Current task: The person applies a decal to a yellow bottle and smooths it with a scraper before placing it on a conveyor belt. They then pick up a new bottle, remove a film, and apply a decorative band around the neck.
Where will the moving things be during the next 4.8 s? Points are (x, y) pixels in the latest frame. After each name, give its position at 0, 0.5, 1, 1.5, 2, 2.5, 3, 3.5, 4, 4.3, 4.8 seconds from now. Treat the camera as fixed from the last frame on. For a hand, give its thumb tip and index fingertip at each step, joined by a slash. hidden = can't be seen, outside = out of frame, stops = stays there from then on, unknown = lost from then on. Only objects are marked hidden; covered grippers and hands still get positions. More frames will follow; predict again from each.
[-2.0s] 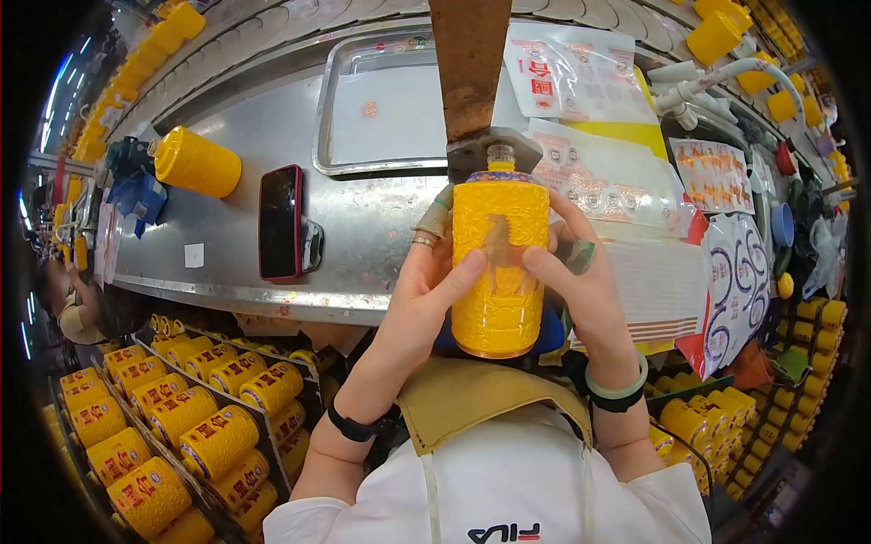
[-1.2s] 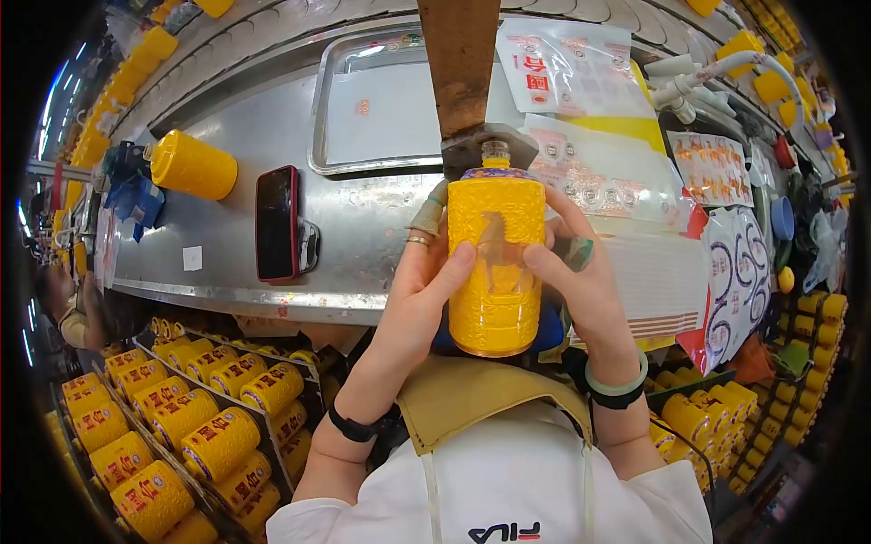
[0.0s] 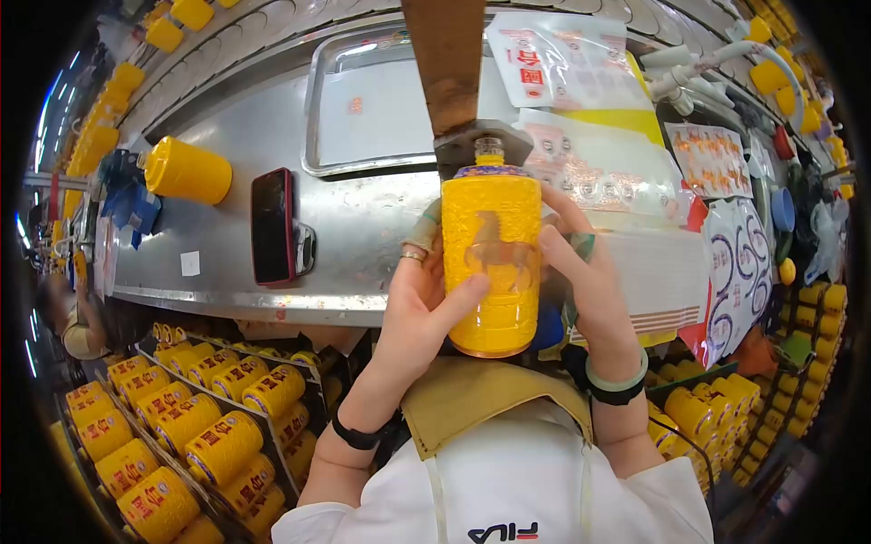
green and black scraper: (580, 246) (584, 246) (571, 251) (571, 252) (573, 253) (573, 254) (564, 202) (564, 188) (565, 220) (565, 220) (582, 248)
right hand: (536, 235)/(535, 190) (550, 229)/(534, 192) (518, 252)/(527, 192) (514, 252)/(524, 190) (513, 251)/(526, 193) (514, 249)/(527, 191) (503, 214)/(522, 139) (501, 203)/(513, 135) (495, 225)/(516, 170) (495, 226)/(517, 170) (533, 235)/(539, 186)

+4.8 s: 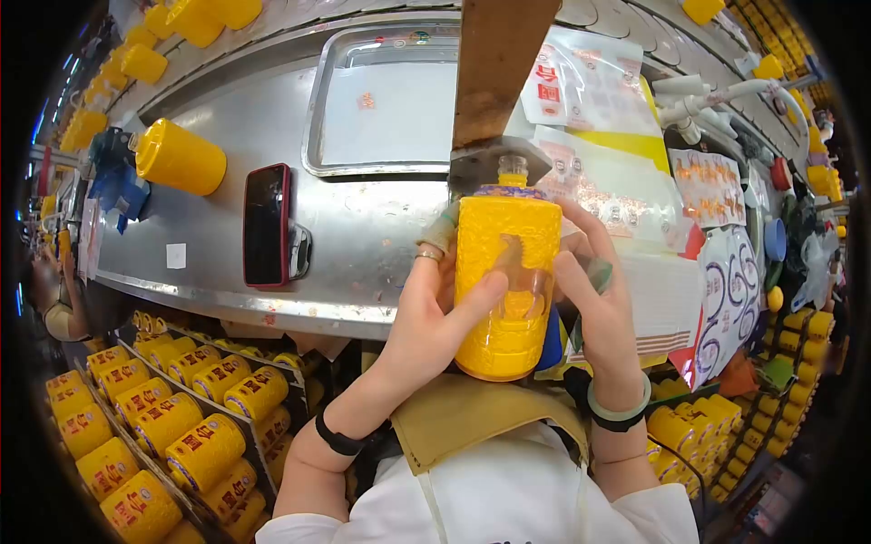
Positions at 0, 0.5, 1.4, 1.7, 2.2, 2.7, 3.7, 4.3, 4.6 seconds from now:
yellow bottle with horse picture: (506, 279) (505, 280) (507, 279) (506, 281) (504, 283) (494, 294) (496, 303) (501, 298) (497, 308)
green and black scraper: (596, 276) (597, 281) (580, 284) (548, 274) (563, 290) (503, 280) (552, 292) (534, 377) (569, 302)
left hand: (501, 277)/(477, 217) (495, 275)/(474, 210) (491, 273)/(483, 215) (491, 273)/(482, 213) (485, 249)/(482, 206) (406, 309)/(436, 223) (467, 397)/(433, 265) (468, 375)/(435, 259) (518, 407)/(456, 283)
right hand: (549, 261)/(556, 209) (556, 266)/(560, 211) (571, 275)/(583, 206) (592, 287)/(580, 270) (543, 370)/(529, 356) (514, 274)/(508, 234) (552, 325)/(548, 322) (546, 374)/(534, 380) (589, 285)/(602, 252)

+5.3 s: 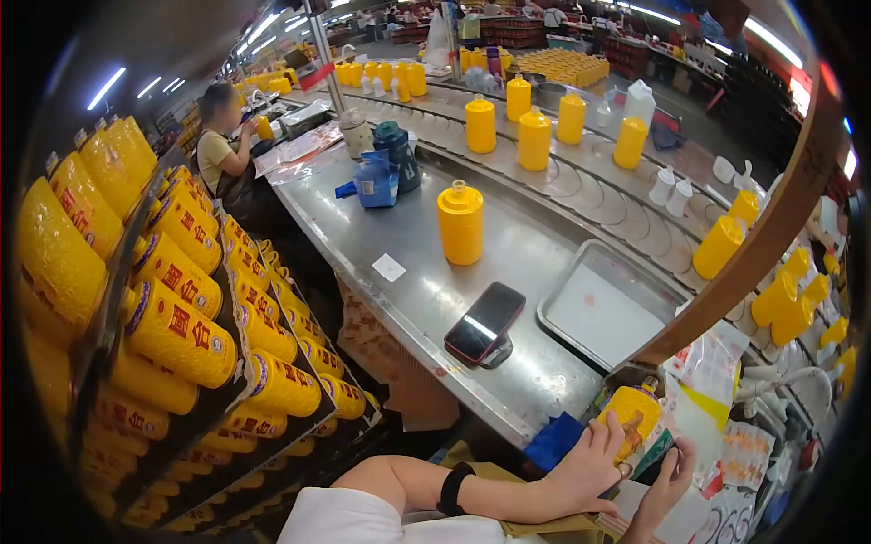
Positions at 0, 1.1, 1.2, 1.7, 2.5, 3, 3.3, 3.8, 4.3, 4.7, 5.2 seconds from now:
green and black scraper: (656, 456) (644, 465) (638, 465) (633, 465) (651, 450) (654, 447) (647, 457) (646, 457) (660, 459) (672, 409) (665, 403)
left hand: (612, 502)/(613, 455) (589, 488)/(619, 420) (585, 488)/(615, 420) (585, 474)/(630, 434) (581, 471)/(618, 424) (579, 471)/(624, 422) (614, 435)/(612, 387) (618, 437)/(621, 398) (625, 425)/(627, 387) (613, 410)/(616, 390) (586, 490)/(604, 411)
right hand: (677, 451)/(678, 441) (662, 459)/(665, 448) (654, 460)/(656, 448) (648, 456)/(645, 443) (638, 438)/(641, 440) (640, 438)/(645, 439) (628, 447)/(637, 449) (622, 448)/(638, 449) (668, 447)/(668, 429) (669, 419)/(679, 391) (670, 422)/(678, 404)

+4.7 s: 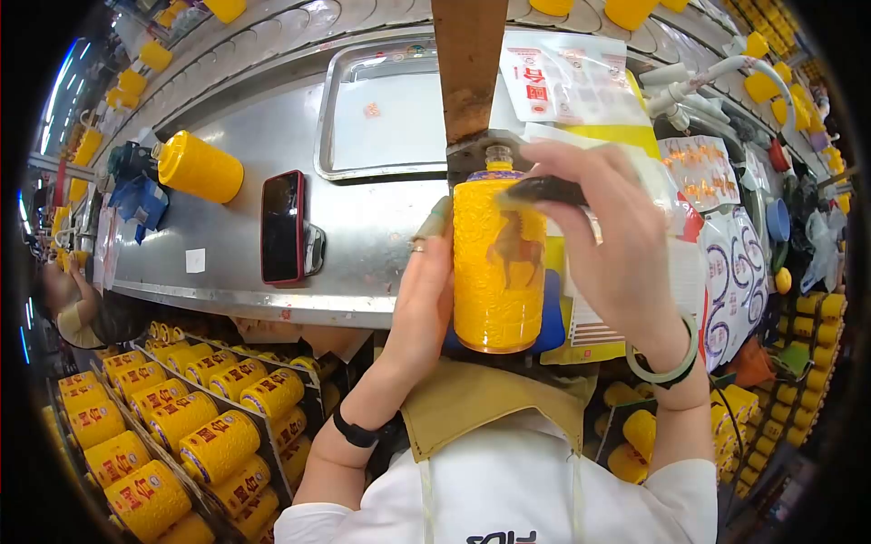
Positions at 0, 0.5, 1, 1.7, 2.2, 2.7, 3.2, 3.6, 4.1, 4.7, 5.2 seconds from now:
green and black scraper: (542, 192) (525, 185) (586, 197) (565, 258) (544, 251) (543, 149) (529, 288) (646, 305) (620, 227) (601, 314) (601, 336)
left hand: (450, 240)/(453, 198) (519, 340)/(445, 245) (515, 352)/(497, 255) (495, 318)/(493, 253) (513, 327)/(469, 237) (510, 329)/(465, 242) (498, 322)/(469, 244) (504, 328)/(469, 246) (489, 324)/(464, 250) (381, 138)/(361, 112) (374, 175)/(391, 146)
right hand: (551, 206)/(530, 158) (559, 208)/(549, 177) (596, 200)/(606, 169) (574, 250)/(581, 212) (558, 246)/(555, 215) (557, 171)/(561, 136) (537, 332)/(526, 317) (604, 304)/(618, 256) (622, 223)/(601, 196) (585, 296)/(577, 270) (580, 313)/(573, 291)

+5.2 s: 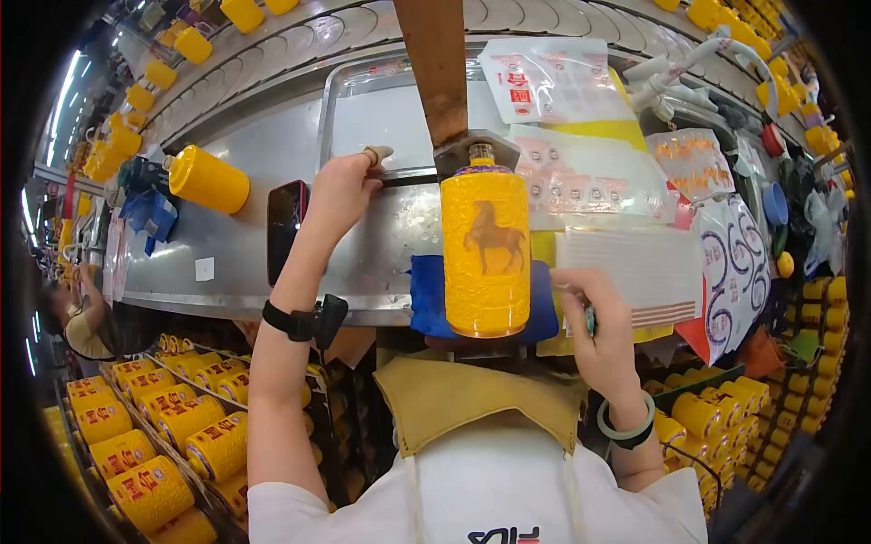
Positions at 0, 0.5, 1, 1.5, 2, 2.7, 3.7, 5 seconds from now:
green and black scraper: (589, 320) (593, 293) (555, 277) (555, 293) (560, 293) (559, 295) (557, 295) (546, 272)
small red lettering decal: hidden hidden (490, 292) (492, 300) (495, 303) stops
left hand: (370, 181)/(385, 153) (484, 291)/(507, 260) (459, 309)/(441, 239) (479, 290)/(453, 231) (464, 289)/(444, 237) (476, 298)/(443, 234) (479, 299)/(446, 232) (494, 305)/(452, 231)
right hand: (568, 298)/(559, 277) (563, 273)/(557, 254) (506, 285)/(529, 223) (500, 298)/(531, 226) (516, 293)/(529, 234) (507, 297)/(527, 237) (504, 295)/(528, 235) (538, 278)/(553, 213)

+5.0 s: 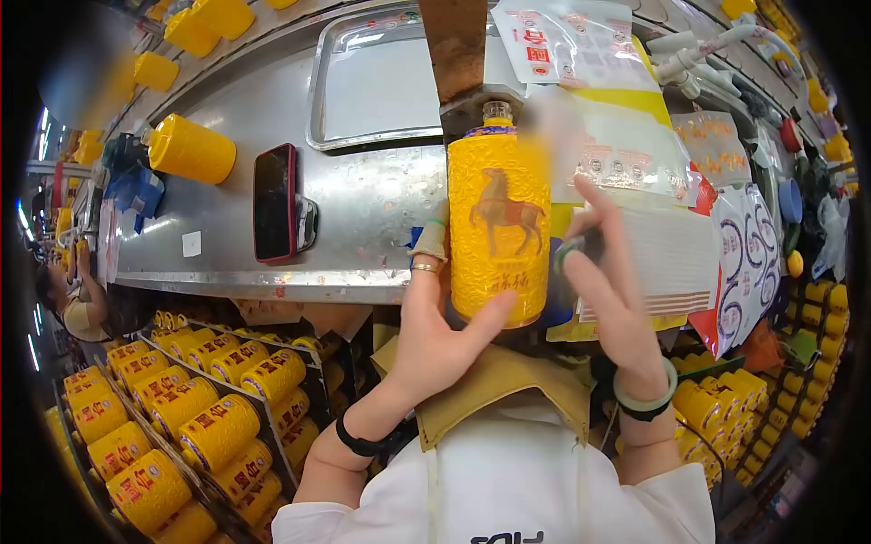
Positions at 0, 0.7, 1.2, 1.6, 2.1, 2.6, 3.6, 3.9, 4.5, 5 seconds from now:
green and black scraper: (570, 256) (547, 227) (567, 314) (577, 300) (531, 315) (555, 317) (588, 258) (587, 255) (541, 224) (537, 93)
left hand: (509, 292)/(461, 203) (516, 293)/(462, 207) (501, 257)/(457, 184) (494, 276)/(440, 190) (497, 309)/(448, 223) (489, 313)/(450, 229) (543, 338)/(521, 214) (518, 300)/(522, 220) (502, 302)/(453, 218) (509, 304)/(447, 215)
right hand: (562, 264)/(580, 188) (560, 244)/(544, 220) (574, 314)/(581, 294) (588, 286)/(591, 257) (536, 300)/(535, 272) (566, 302)/(566, 279) (603, 238)/(606, 215) (601, 238)/(610, 209) (576, 203)/(563, 170) (562, 118)/(544, 75)

